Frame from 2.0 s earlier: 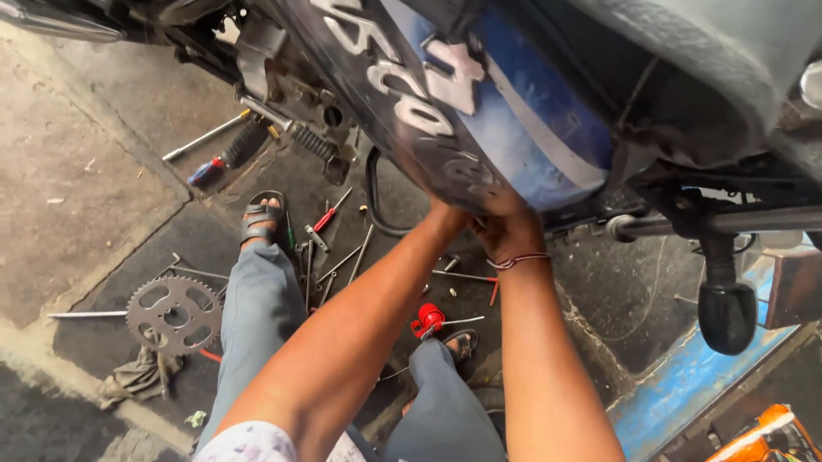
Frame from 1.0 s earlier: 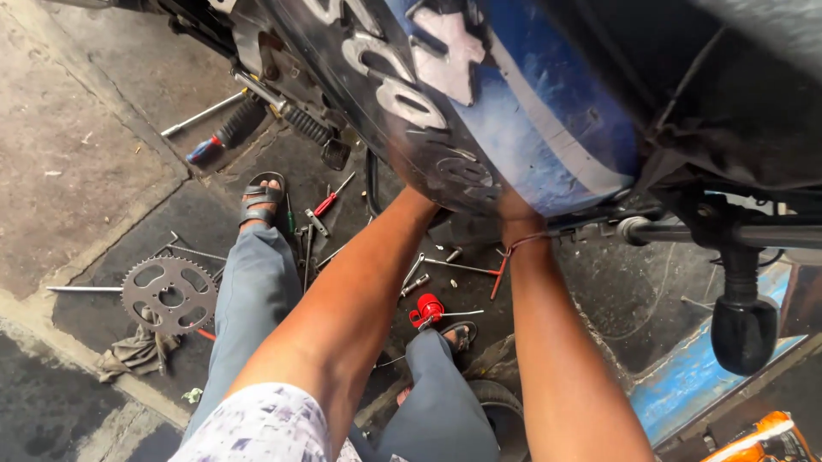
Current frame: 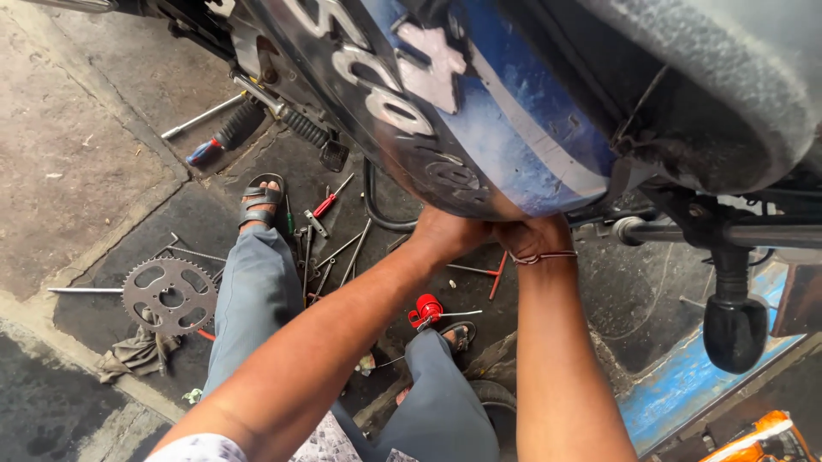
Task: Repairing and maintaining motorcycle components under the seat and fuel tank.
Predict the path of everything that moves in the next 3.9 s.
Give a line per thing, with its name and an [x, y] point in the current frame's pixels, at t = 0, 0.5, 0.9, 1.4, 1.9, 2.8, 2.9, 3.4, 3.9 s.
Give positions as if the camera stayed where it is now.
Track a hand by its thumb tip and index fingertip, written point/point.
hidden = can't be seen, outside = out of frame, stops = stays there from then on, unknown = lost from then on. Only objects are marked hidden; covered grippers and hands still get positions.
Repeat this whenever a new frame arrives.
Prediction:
left hand: [496, 217]/[493, 189] [485, 185]/[482, 166] [488, 183]/[484, 162] [491, 181]/[486, 158] [499, 175]/[493, 155] [499, 200]/[495, 179] [499, 203]/[495, 181] [495, 197]/[491, 182] [492, 189]/[491, 186]
right hand: [520, 161]/[500, 153] [506, 187]/[504, 182] [536, 197]/[549, 175] [497, 187]/[518, 165] [507, 175]/[509, 172] [514, 200]/[515, 188] [518, 201]/[516, 189] [523, 193]/[530, 187] [518, 186]/[529, 167]

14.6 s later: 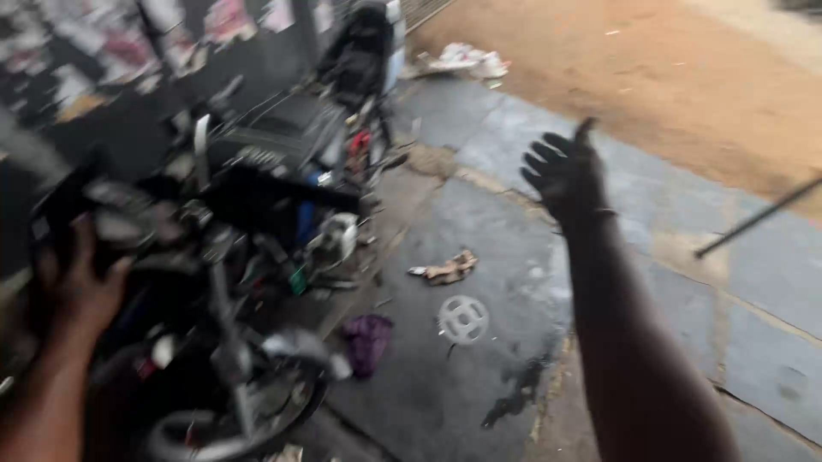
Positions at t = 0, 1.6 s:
right hand: [593, 122]/[543, 136] outside

